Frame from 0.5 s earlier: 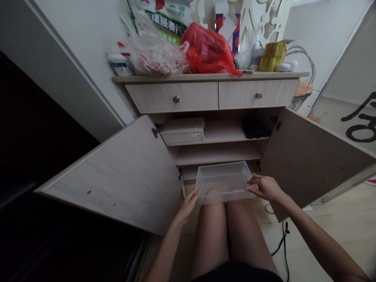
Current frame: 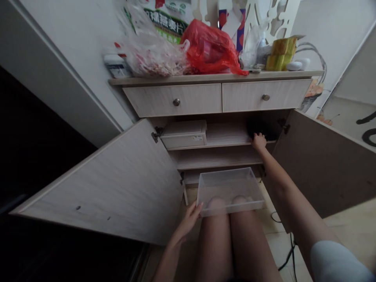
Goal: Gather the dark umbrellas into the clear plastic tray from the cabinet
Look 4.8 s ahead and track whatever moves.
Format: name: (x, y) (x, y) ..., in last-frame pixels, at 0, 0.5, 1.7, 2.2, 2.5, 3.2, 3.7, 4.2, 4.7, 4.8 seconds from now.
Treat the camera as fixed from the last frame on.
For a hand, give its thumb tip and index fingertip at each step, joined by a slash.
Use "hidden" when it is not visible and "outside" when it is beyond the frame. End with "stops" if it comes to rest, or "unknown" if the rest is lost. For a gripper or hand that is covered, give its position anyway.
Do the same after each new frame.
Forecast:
navy blue folded umbrella: (253, 128) (250, 133) (225, 180) (229, 179) stops
black plaid folded umbrella: (263, 131) (263, 131) (263, 131) (263, 131) (259, 129) (254, 133) (229, 184) (229, 191) stops
right hand: (251, 139)/(254, 136) (255, 138)/(257, 135) (246, 180)/(239, 175) (254, 144)/(257, 139) (259, 139)/(263, 134) (264, 143)/(265, 140) (253, 187)/(248, 179) (252, 191)/(245, 185) (261, 142)/(262, 140) (267, 138)/(269, 134)

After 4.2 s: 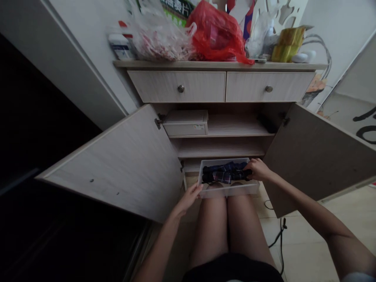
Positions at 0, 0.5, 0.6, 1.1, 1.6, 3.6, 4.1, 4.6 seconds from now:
clear plastic tray: (229, 179) (229, 178) (228, 178) (228, 177) (229, 178) (232, 176) (231, 177) (254, 161)
white plastic drawer case: (186, 124) (186, 124) (186, 124) (186, 124) (186, 124) (191, 123) (190, 131) (189, 138)
blue plaid folded umbrella: (268, 123) (268, 123) (264, 121) (264, 122) (244, 143) (230, 182) stops
left hand: (205, 185)/(207, 183) (204, 184)/(207, 185) (204, 184)/(206, 185) (204, 183)/(206, 186) (204, 184)/(207, 186) (205, 125)/(200, 122) unknown
right hand: (248, 178)/(243, 172) (260, 134)/(261, 132) (266, 131)/(268, 127) (265, 130)/(268, 127) (260, 148)/(260, 146) (252, 174)/(247, 177) (252, 173)/(247, 172) (275, 166)/(270, 165)

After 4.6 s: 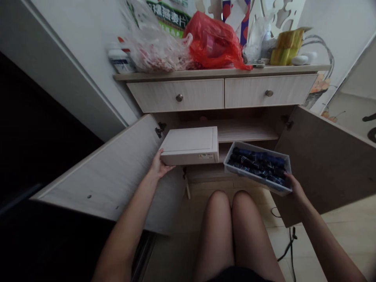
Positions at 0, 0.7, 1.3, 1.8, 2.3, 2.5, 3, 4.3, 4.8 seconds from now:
clear plastic tray: (258, 168) (252, 164) (253, 163) (255, 148) hidden hidden hidden hidden hidden
white plastic drawer case: (190, 146) (192, 159) (215, 163) (225, 148) (225, 132) (225, 131) (223, 127) (223, 122) (223, 122)
left hand: (162, 151)/(168, 152) (163, 164)/(166, 163) (184, 168)/(187, 166) (199, 152)/(200, 153) (203, 131)/(204, 136) (207, 138)/(199, 135) (208, 135)/(207, 134) (200, 138)/(202, 140) unknown
right hand: (281, 173)/(275, 172) (277, 163)/(272, 161) (254, 158)/(249, 156) (257, 137)/(240, 144) (252, 119)/(242, 122) (251, 128)/(251, 126) (242, 130)/(243, 130) (246, 136)/(247, 136) unknown

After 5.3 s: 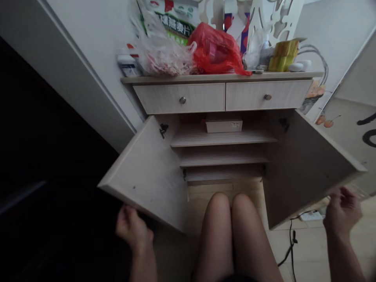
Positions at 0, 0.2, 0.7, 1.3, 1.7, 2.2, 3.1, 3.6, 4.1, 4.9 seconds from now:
left-hinged wooden cabinet door: (147, 174) (170, 169) (194, 154) (192, 149) (191, 147) (192, 148) (192, 148) (192, 148) (191, 148) (185, 158)
right-hinged wooden cabinet door: (305, 166) (286, 163) (261, 151) (257, 146) (258, 144) (258, 145) (258, 145) (258, 145) (257, 146) (275, 155)
left hand: (132, 204)/(134, 201) (165, 191)/(162, 189) (215, 154)/(215, 154) (221, 142)/(220, 142) (221, 139)/(221, 140) (221, 137)/(221, 138) (208, 145)/(209, 137) (219, 146)/(216, 137) (222, 136)/(221, 134) (196, 171)/(197, 168)
right hand: (333, 187)/(333, 184) (300, 181)/(301, 180) (242, 151)/(244, 153) (231, 136)/(232, 140) (230, 133)/(231, 137) (229, 131)/(230, 135) (243, 147)/(244, 133) (239, 142)/(238, 135) (230, 134)/(230, 134) (275, 170)/(272, 167)

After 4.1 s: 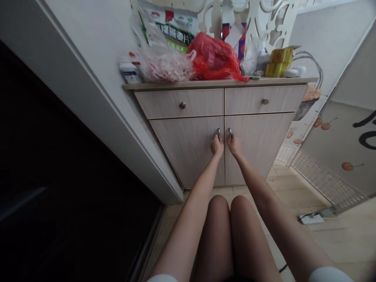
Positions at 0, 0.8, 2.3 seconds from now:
left-hinged wooden cabinet door: (191, 151) (186, 163) (141, 163)
right-hinged wooden cabinet door: (256, 149) (274, 158) (297, 157)
left hand: (221, 139)/(221, 137) (196, 175)/(197, 172) (216, 132)/(214, 125)
right hand: (229, 137)/(230, 137) (274, 173)/(271, 170) unknown

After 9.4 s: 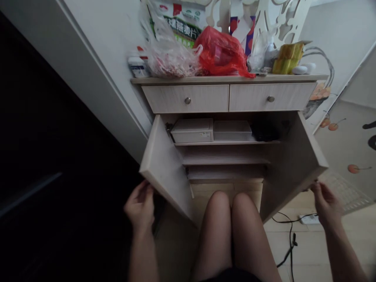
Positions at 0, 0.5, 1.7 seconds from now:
left-hinged wooden cabinet door: (166, 171) (196, 154) (195, 148)
right-hinged wooden cabinet door: hidden (263, 153) (260, 145)
left hand: (151, 185)/(146, 182) (215, 152)/(213, 150) (222, 135)/(225, 134)

